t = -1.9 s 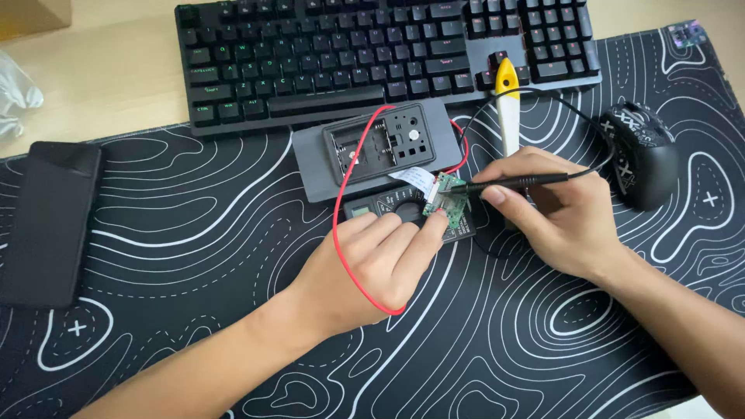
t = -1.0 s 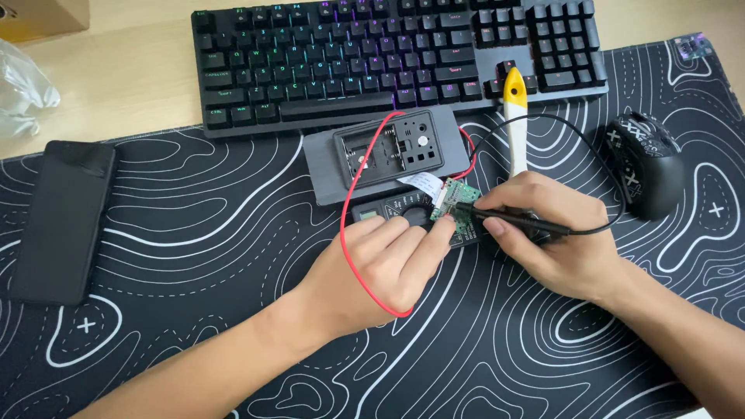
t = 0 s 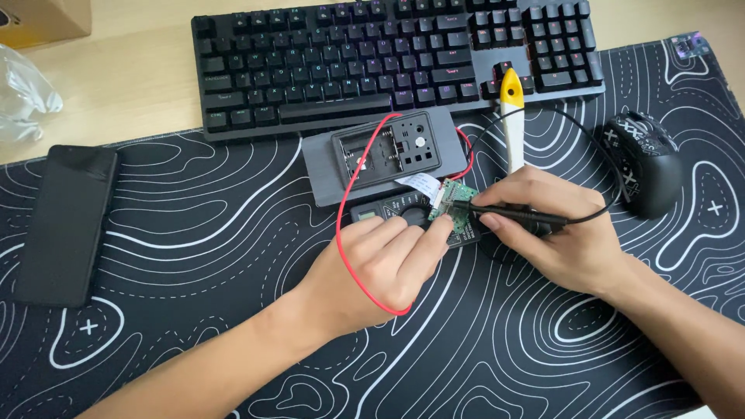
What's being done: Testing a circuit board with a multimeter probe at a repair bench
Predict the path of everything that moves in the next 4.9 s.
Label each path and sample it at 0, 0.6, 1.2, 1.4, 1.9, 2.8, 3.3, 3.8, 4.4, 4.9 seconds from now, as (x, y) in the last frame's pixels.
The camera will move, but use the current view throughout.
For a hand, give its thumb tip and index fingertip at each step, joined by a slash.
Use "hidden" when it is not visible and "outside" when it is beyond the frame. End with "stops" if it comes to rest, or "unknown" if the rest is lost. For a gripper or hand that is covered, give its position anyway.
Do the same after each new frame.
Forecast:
black multimeter probe: (512, 213) (512, 208) (510, 201) (510, 204) (507, 209) (510, 209) (509, 209) (513, 198) (521, 194) (526, 191)
right hand: (484, 221)/(477, 202) (477, 216)/(478, 200) (471, 208)/(472, 192) (471, 218)/(464, 196) (471, 220)/(462, 201) (474, 220)/(463, 207) (471, 220)/(460, 207) (474, 211)/(465, 195) (478, 204)/(472, 188) (481, 199)/(473, 189)

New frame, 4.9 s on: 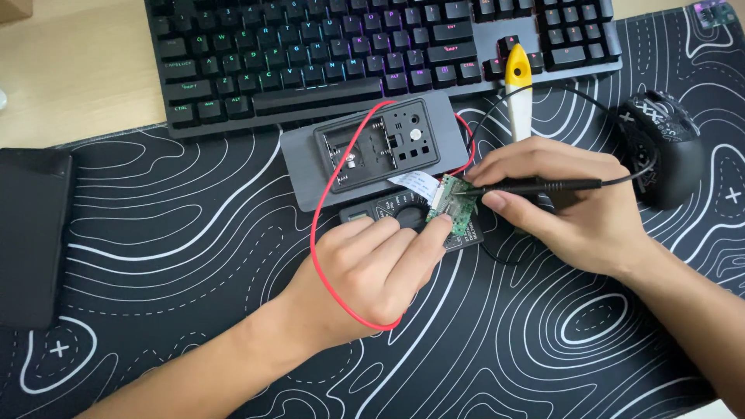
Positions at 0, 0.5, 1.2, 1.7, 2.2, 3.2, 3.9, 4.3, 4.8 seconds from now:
black multimeter probe: (536, 187) (536, 182) (538, 193) (534, 195) (538, 201) stops
red multimeter probe: (404, 312) (405, 307) (415, 271) stops
right hand: (485, 197)/(476, 185) (486, 192)/(477, 179) (487, 209)/(476, 194) (487, 210)/(475, 197) (488, 213)/(477, 201) (488, 217)/(475, 206) (487, 212)/(475, 203) (487, 219)/(474, 208) (485, 220)/(472, 207)

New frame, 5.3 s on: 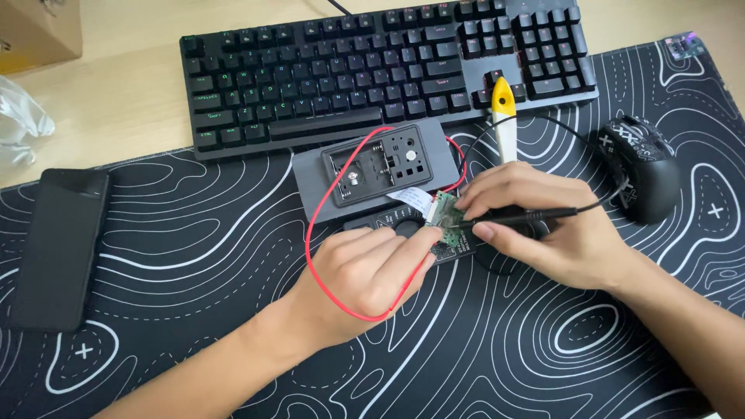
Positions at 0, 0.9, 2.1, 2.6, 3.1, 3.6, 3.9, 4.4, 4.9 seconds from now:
black multimeter probe: (518, 218) (518, 220) (519, 220) (519, 219) (520, 215) (523, 215) (524, 216) (523, 202) (521, 201)
right hand: (476, 231)/(465, 220) (476, 235)/(465, 224) (476, 234)/(465, 223) (477, 232)/(466, 221) (477, 227)/(468, 217) (479, 226)/(470, 215) (478, 227)/(469, 216) (477, 209)/(469, 197) (476, 207)/(469, 197)

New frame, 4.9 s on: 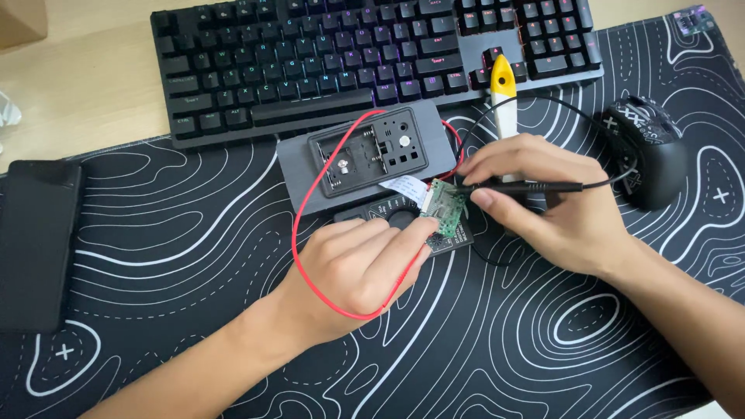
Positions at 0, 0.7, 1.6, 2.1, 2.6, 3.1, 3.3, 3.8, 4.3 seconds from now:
black multimeter probe: (521, 187) (515, 209) (521, 188) (516, 211) (520, 194) (516, 205) (513, 210) (519, 191) (516, 199)
right hand: (474, 195)/(467, 184) (467, 201)/(467, 188) (471, 192)/(469, 178) (464, 211)/(464, 194) (469, 196)/(467, 182) (465, 206)/(464, 191) (463, 214)/(462, 197) (470, 196)/(468, 184) (466, 203)/(467, 187)

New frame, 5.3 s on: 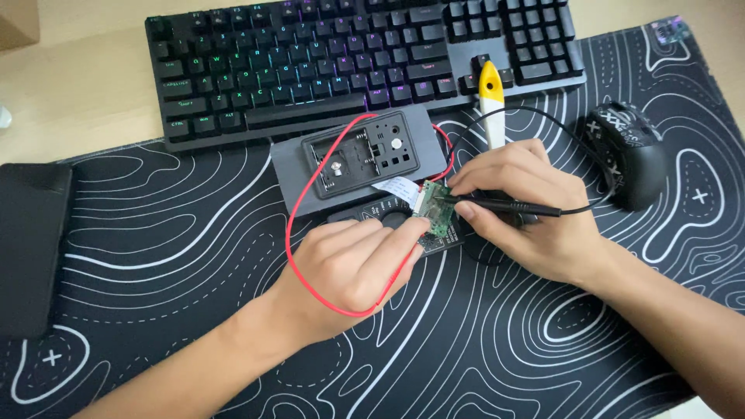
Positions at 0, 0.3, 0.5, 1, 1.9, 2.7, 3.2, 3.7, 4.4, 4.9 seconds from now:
black multimeter probe: (505, 206) (505, 213) (514, 212) (520, 225) (519, 226) (515, 219) (515, 221) (510, 214) (505, 215) (512, 229)
right hand: (456, 206)/(456, 193) (460, 213)/(457, 199) (468, 214)/(464, 204) (471, 232)/(466, 222) (476, 231)/(467, 222) (469, 222)/(463, 214) (469, 227)/(462, 221) (466, 215)/(460, 205) (458, 218)/(454, 207) (461, 230)/(454, 209)

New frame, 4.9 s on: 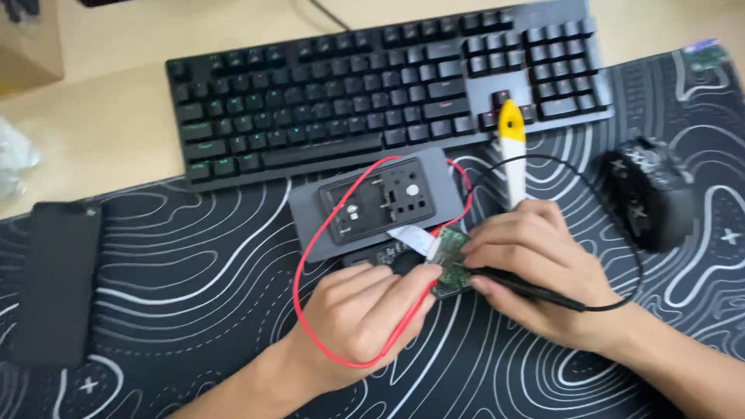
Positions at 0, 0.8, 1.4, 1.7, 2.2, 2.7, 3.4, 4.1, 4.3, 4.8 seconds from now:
black multimeter probe: (526, 289) (521, 273) (514, 277) (524, 282) (527, 293) (526, 294) (531, 283) (534, 280) (528, 294) (525, 292)
small green circuit board: (451, 256) (451, 265) (454, 271) (455, 265) (449, 258) stops
right hand: (474, 284)/(468, 262) (470, 271)/(465, 257) (473, 283)/(468, 266) (478, 286)/(466, 264) (482, 294)/(464, 268) (481, 292)/(464, 267) (485, 279)/(469, 256) (487, 276)/(474, 254) (482, 289)/(466, 267) (480, 289)/(463, 264)

